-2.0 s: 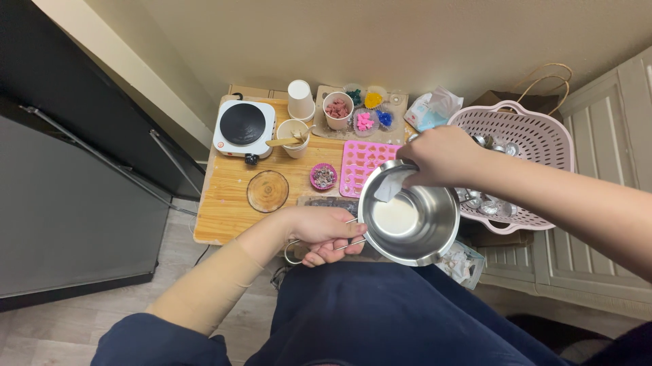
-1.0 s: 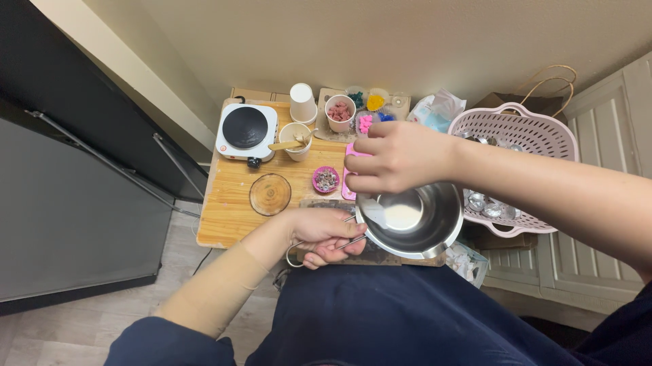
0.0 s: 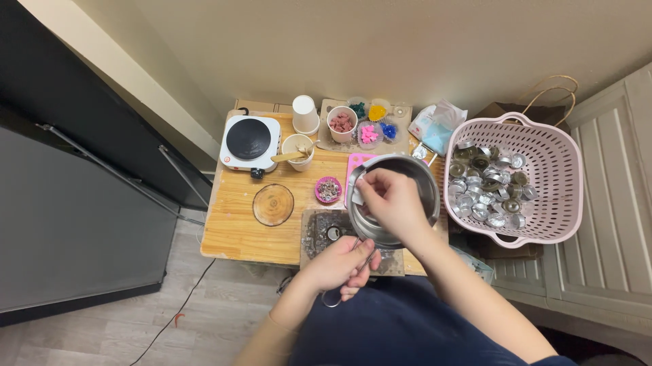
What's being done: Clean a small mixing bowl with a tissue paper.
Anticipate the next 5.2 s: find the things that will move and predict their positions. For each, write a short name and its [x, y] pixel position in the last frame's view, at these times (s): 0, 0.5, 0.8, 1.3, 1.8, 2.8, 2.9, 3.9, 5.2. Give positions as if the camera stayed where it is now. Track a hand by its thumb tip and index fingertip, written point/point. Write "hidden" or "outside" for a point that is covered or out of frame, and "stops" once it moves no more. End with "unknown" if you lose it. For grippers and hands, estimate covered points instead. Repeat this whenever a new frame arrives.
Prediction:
steel bowl with wire handle: [393, 199] [375, 193] [367, 195] [351, 199] [353, 198] [368, 212] [368, 212] [210, 152] [239, 131]
white tissue paper: [358, 193] [345, 215] [352, 229] [373, 207] [394, 186] [352, 162] [346, 162] [398, 181] [378, 212]
left hand: [372, 238]/[370, 267] [364, 238]/[362, 263] [366, 251]/[359, 264] [353, 241]/[356, 259] [352, 240]/[356, 259] [361, 250]/[360, 275] [359, 248]/[358, 272] [235, 202]/[241, 211] [232, 167]/[231, 167]
right hand: [360, 184]/[363, 189] [346, 206]/[340, 208] [351, 228]/[351, 227] [403, 213]/[400, 214] [407, 193]/[408, 187] [368, 184]/[358, 174] [361, 186]/[351, 176] [407, 187]/[409, 179] [386, 218]/[389, 212]

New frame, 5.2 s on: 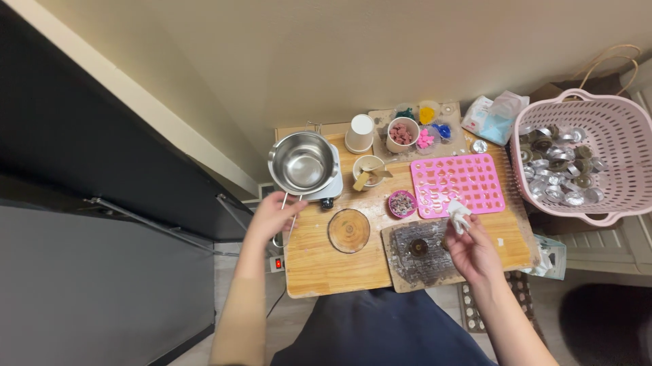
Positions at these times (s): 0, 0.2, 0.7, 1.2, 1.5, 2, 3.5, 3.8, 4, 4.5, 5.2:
steel bowl with wire handle: [303, 164] [302, 163] [301, 165] [320, 161] stops
white tissue paper: [458, 216] [458, 218] [490, 223] [516, 224] [525, 238] [561, 263] hidden hidden hidden hidden hidden
left hand: [305, 203]/[296, 201] [285, 204]/[249, 195] [288, 207]/[284, 208] [298, 208]/[277, 202] [456, 227]/[438, 208] [567, 271]/[566, 261] [417, 276]/[408, 276] [414, 280]/[405, 278] [412, 279]/[403, 278] stops
right hand: [470, 220]/[470, 214] [468, 220]/[468, 214] [499, 225]/[495, 217] [527, 229]/[528, 223] [539, 241]/[542, 236] [565, 269]/[555, 262] [474, 257]/[476, 229] [469, 256]/[466, 230] [466, 255]/[462, 231] [468, 256]/[464, 234] [468, 256]/[467, 235]

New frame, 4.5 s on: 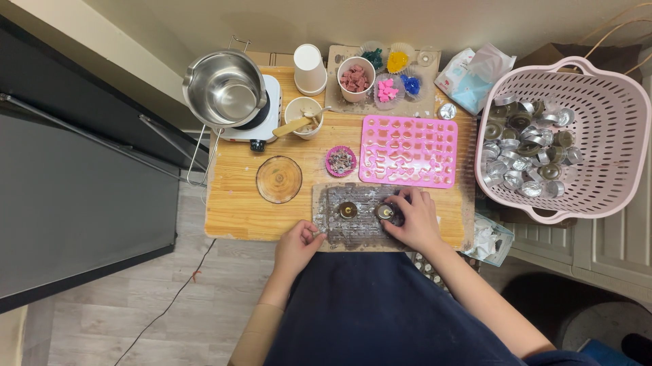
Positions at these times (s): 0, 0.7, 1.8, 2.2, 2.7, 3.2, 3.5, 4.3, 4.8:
tealight cup of yellow wax: [384, 211] [385, 213] [396, 177] [408, 145] [417, 115] [422, 106] [426, 103] [427, 101] [430, 100]
right hand: [386, 224]/[388, 201] [386, 224]/[390, 203] [393, 189]/[402, 167] [404, 152]/[416, 134] [410, 125]/[424, 108] [416, 113]/[432, 98] [419, 110]/[434, 95] [420, 107]/[436, 92] [423, 104]/[438, 92]

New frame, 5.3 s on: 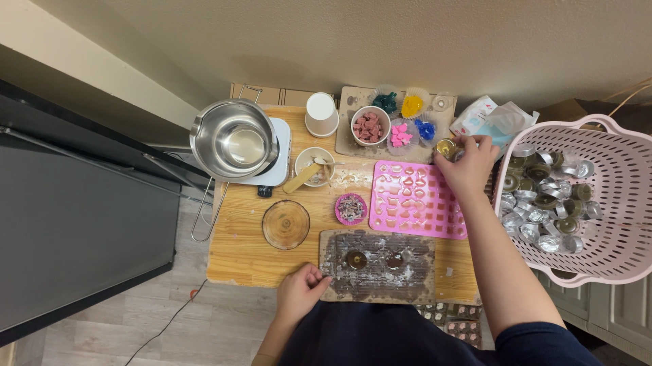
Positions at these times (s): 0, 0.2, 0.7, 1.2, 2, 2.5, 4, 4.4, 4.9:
tealight cup of yellow wax: [446, 148] [444, 152] [447, 154] [445, 156] [427, 151] stops
right hand: [440, 154]/[457, 142] [438, 156]/[455, 144] [439, 160]/[460, 147] [437, 161]/[457, 150] [419, 157]/[436, 143] [420, 158]/[435, 144] [419, 163]/[441, 148] [388, 226]/[401, 207] [357, 277]/[361, 249]

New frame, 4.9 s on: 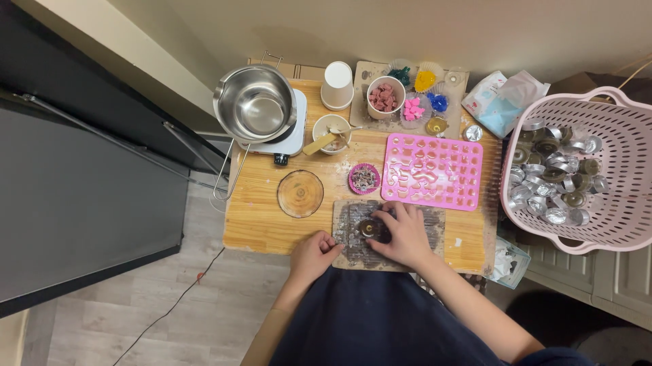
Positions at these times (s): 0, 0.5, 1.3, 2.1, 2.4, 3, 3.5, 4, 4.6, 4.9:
tealight cup of yellow wax: [369, 228] [369, 228] [371, 228] [376, 223] [387, 217] [411, 188] [432, 156] [450, 136] [460, 128] [460, 127]
right hand: [371, 243]/[375, 216] [372, 242]/[373, 218] [373, 241]/[376, 218] [378, 234]/[384, 213] [386, 228]/[393, 206] [409, 196]/[418, 180] [428, 165]/[441, 150] [444, 143]/[459, 133] [453, 137]/[471, 125] [452, 133]/[471, 123]

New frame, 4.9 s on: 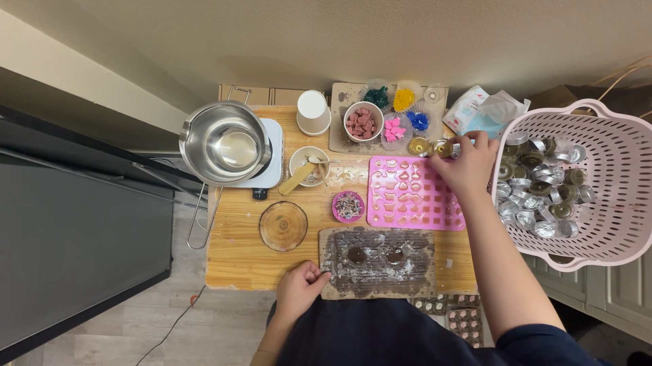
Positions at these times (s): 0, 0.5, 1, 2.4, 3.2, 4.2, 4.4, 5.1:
left hand: [329, 274]/[315, 280] [329, 275]/[315, 280] [329, 276]/[316, 281] [324, 276]/[313, 283] [320, 288]/[314, 293] [383, 239]/[371, 237] [383, 238]/[371, 236] [369, 242]/[361, 240]
right hand: [434, 155]/[453, 143] [432, 154]/[448, 143] [430, 153]/[446, 142] [452, 248]/[446, 248] [474, 266]/[451, 260] [456, 223]/[452, 229] [455, 225]/[452, 230] [459, 225]/[455, 225]

